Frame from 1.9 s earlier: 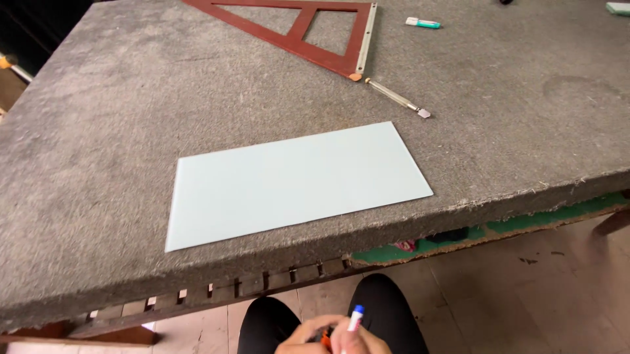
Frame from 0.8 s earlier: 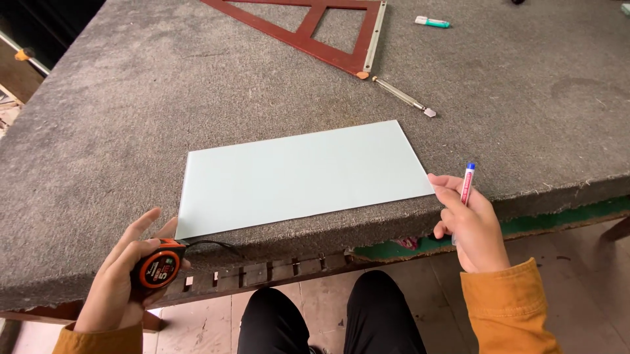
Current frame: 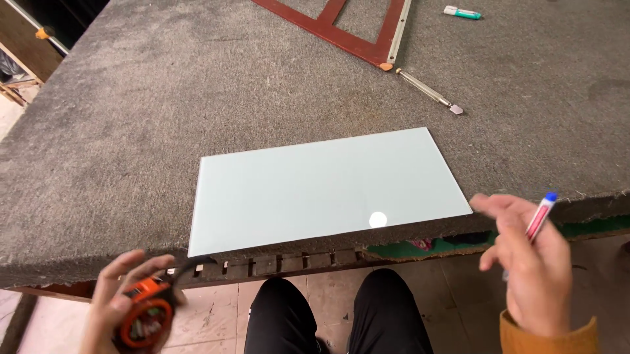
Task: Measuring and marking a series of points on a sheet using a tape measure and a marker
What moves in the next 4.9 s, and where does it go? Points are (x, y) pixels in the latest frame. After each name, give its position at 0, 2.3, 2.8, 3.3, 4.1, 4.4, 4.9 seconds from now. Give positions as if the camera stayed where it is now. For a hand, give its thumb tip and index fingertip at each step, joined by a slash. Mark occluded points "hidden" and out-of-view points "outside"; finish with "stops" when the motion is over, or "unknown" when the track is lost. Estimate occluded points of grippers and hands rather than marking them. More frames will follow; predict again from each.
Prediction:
orange and black tape measure: (145, 317) (326, 342) (304, 344) (285, 346) (143, 179) (129, 181) (133, 192)
white marker with blue end: (537, 221) (363, 335) hidden hidden (462, 122) (448, 125) (450, 130)
left hand: (139, 300)/(150, 256) (350, 338)/(348, 323) unknown
right hand: (492, 219)/(478, 206) (338, 351)/(343, 341) unknown

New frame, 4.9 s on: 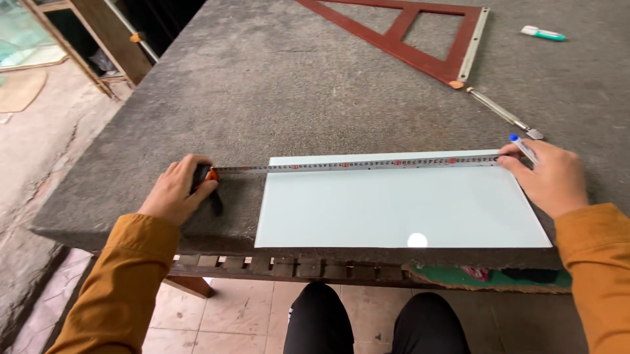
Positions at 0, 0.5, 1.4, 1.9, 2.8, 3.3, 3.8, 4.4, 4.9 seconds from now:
white marker with blue end: (525, 149) (520, 153) (445, 310) (503, 319) outside (506, 313) (584, 264) (523, 151) (517, 149)
left hand: (214, 185)/(210, 165) (215, 187)/(213, 165) (422, 320)/(410, 310) (440, 353)/outside (410, 347)/(411, 344) unknown
right hand: (503, 158)/(504, 158) (502, 158)/(503, 154) (434, 304)/(407, 326) (525, 302)/(487, 335) outside unknown

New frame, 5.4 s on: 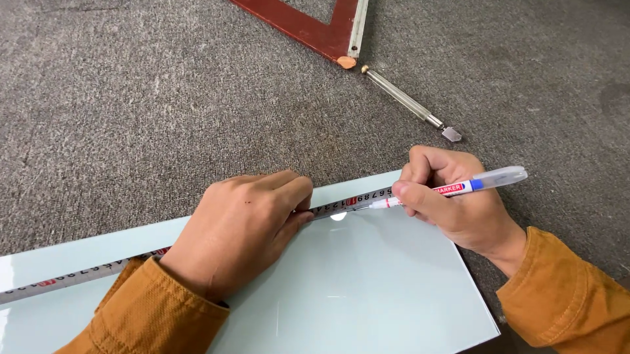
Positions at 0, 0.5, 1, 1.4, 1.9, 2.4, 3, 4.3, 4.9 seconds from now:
white marker with blue end: (445, 191) (444, 191) (440, 191) (443, 192) (445, 189) (456, 185) (376, 192) (353, 208) (353, 209)
left hand: (312, 214)/(290, 214) (310, 214)/(291, 213) (308, 214)/(287, 213) (310, 215)/(289, 215) (310, 214)/(288, 215) (259, 228)/(239, 224) (248, 229)/(236, 223) stops
right hand: (396, 187)/(426, 192) (394, 188)/(425, 194) (391, 189)/(422, 194) (393, 189)/(424, 196) (395, 187)/(427, 194) (411, 181)/(437, 186) (324, 202)/(343, 198) (313, 212)/(328, 217) (312, 214)/(329, 219)

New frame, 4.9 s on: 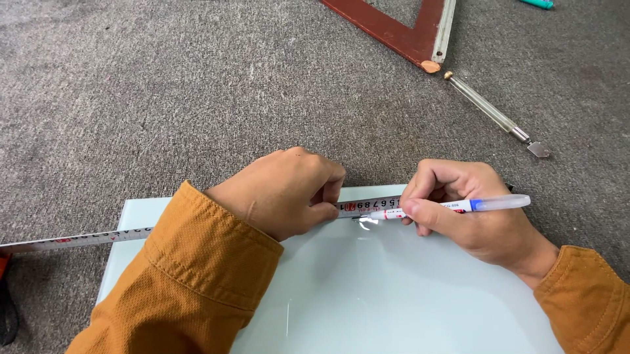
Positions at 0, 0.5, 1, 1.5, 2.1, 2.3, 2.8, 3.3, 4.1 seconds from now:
white marker with blue end: (448, 207) (449, 207) (458, 203) (437, 193) (369, 213) (361, 217) (358, 216) stops
left hand: (330, 212)/(324, 206) (330, 210)/(324, 206) (329, 211)/(324, 202) (192, 234)/(181, 231) (191, 232)/(178, 230) (190, 229)/(177, 230) stops
right hand: (404, 207)/(420, 214) (405, 205)/(420, 214) (416, 201)/(428, 210) (396, 189)/(401, 197) (335, 211)/(340, 213) (333, 214)/(335, 214) (328, 213)/(330, 220) stops

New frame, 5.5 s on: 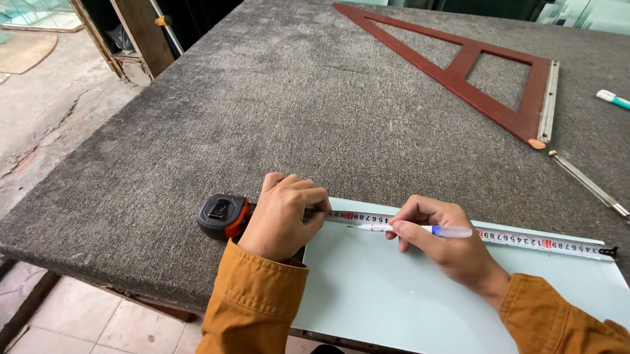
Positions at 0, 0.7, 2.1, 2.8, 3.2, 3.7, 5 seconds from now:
orange and black tape measure: (223, 216) (223, 216) (223, 216) (223, 216) (223, 216) (223, 216) (188, 222)
white marker with blue end: (413, 229) (412, 226) (412, 227) outside outside outside outside
left hand: (321, 217)/(319, 215) (318, 216)/(317, 216) (318, 217)/(317, 218) (320, 218)/(321, 220) (325, 218)/(325, 219) (325, 213)/(322, 216) (212, 209)/(205, 209)
right hand: (395, 224)/(392, 228) (393, 221)/(389, 225) (394, 221)/(390, 225) outside outside outside outside

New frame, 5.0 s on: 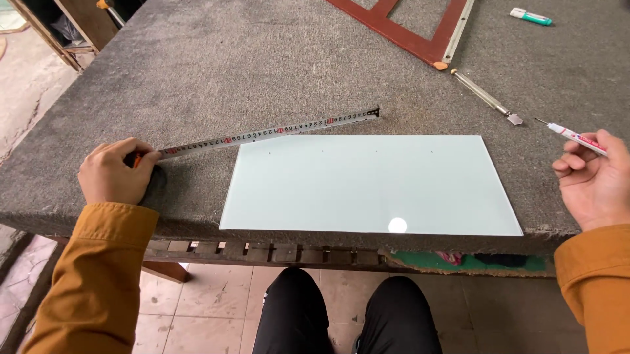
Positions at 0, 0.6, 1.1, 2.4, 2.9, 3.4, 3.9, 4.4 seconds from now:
orange and black tape measure: (134, 160) (149, 150) (233, 125) (217, 132) (203, 149) (201, 143) stops
white marker with blue end: (583, 141) (590, 146) (589, 142) (590, 140) (552, 119) (323, 113) (316, 118) (315, 117)
left hand: (157, 152)/(151, 152) (174, 143)/(170, 145) (250, 126)/(247, 126) (237, 134)/(232, 132) (223, 139)/(227, 137) (223, 134)/(220, 134) stops
right hand: (598, 132)/(587, 141) (595, 131)/(583, 140) (592, 129)/(579, 137) (590, 127)/(579, 136) (550, 106)/(543, 117) (304, 108)/(307, 116) (296, 115)/(300, 123) (298, 110)/(301, 120)

